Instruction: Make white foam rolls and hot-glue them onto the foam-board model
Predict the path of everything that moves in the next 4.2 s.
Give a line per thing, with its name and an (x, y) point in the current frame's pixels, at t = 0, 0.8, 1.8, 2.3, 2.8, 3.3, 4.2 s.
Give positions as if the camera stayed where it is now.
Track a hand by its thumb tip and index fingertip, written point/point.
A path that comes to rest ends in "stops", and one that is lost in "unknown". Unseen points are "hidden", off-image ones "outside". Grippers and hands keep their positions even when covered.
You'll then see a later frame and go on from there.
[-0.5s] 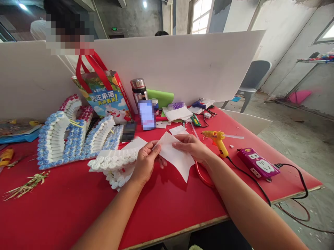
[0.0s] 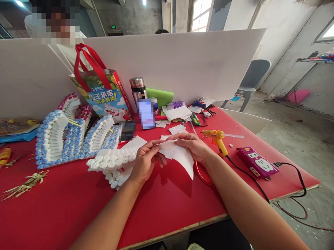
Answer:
thin white foam sheet: (177, 153) (178, 154) (179, 154) (180, 154) (175, 149) (176, 146) (181, 159)
left hand: (161, 146)/(165, 141) (154, 143)/(166, 141) (167, 148)/(169, 150) (165, 149)/(168, 143) (160, 149)/(165, 149) (154, 147)/(157, 149) (164, 147)/(166, 146)
right hand: (176, 143)/(171, 140) (177, 145)/(171, 146) (175, 144)/(171, 140) (175, 146)/(173, 143) (180, 147)/(174, 145) (191, 134)/(190, 134) (171, 154)/(169, 159)

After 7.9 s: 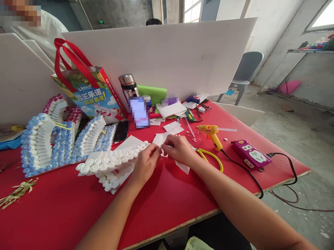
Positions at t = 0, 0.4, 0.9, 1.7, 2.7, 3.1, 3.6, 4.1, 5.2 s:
thin white foam sheet: (180, 164) (175, 160) (175, 161) (173, 160) (177, 161) (173, 160) (160, 145) (171, 157) (169, 152)
left hand: (161, 148)/(160, 156) (155, 154)/(159, 157) (162, 148)/(165, 144) (157, 146)/(159, 146) (160, 147)/(161, 147) (158, 149)/(163, 145) (159, 147)/(162, 144) stops
right hand: (165, 147)/(165, 150) (163, 148)/(164, 152) (163, 147)/(164, 148) (161, 142)/(161, 146) (162, 147)/(165, 148) (162, 148)/(163, 151) (161, 146)/(163, 149) (160, 144)/(163, 146) (161, 139)/(163, 143)

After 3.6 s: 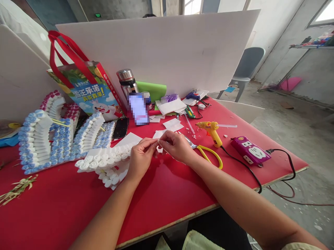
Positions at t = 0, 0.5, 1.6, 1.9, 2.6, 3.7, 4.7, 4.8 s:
thin white foam sheet: (159, 142) (170, 153) (168, 148) (170, 151) (172, 154) (174, 154) (169, 153) (170, 153)
right hand: (161, 143)/(162, 145) (159, 140)/(163, 142) (160, 136)/(163, 140) (161, 136)/(160, 141) (158, 142)/(162, 142) (160, 142)/(162, 145) stops

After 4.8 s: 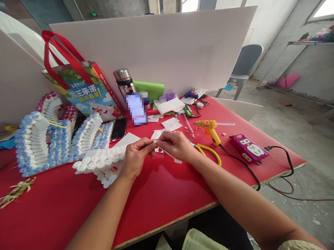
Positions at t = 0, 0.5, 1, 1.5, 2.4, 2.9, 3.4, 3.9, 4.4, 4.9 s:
thin white foam sheet: (168, 153) (169, 149) (171, 151) (169, 154) (157, 143) (157, 141) (162, 141) (159, 143) (166, 146) (159, 141)
right hand: (158, 144)/(161, 147) (163, 127)/(161, 137) (158, 139)/(160, 141) (157, 142)/(163, 145) (159, 144)/(161, 147) (156, 141)/(160, 142) (156, 140)/(161, 143) (158, 145)/(161, 148) (159, 135)/(157, 144) (156, 142)/(159, 143)

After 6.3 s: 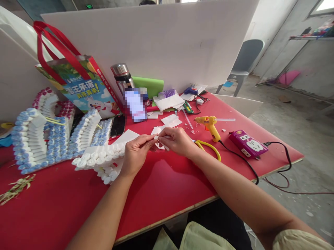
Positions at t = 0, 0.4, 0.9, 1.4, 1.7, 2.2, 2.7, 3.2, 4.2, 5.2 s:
thin white foam sheet: (157, 138) (156, 138) (166, 139) (163, 141) (161, 142) (158, 137) stops
right hand: (159, 139)/(160, 143) (159, 139)/(161, 142) (163, 129)/(156, 137) (159, 137)/(156, 142) (156, 138)/(154, 145) (159, 138)/(161, 143) (159, 139)/(158, 143) (159, 142)/(159, 147) (160, 140)/(159, 143) (158, 138)/(152, 143)

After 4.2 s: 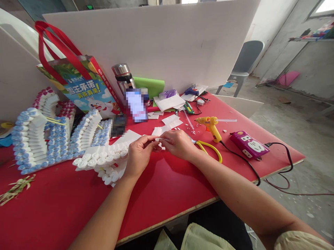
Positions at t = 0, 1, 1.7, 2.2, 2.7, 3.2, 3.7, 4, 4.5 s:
right hand: (161, 140)/(160, 143) (160, 139)/(153, 143) (161, 138)/(162, 143) (160, 140)/(161, 144) (164, 124)/(157, 132) (160, 133)/(156, 139) (158, 137)/(161, 143) (160, 138)/(161, 144) (160, 140)/(161, 145)

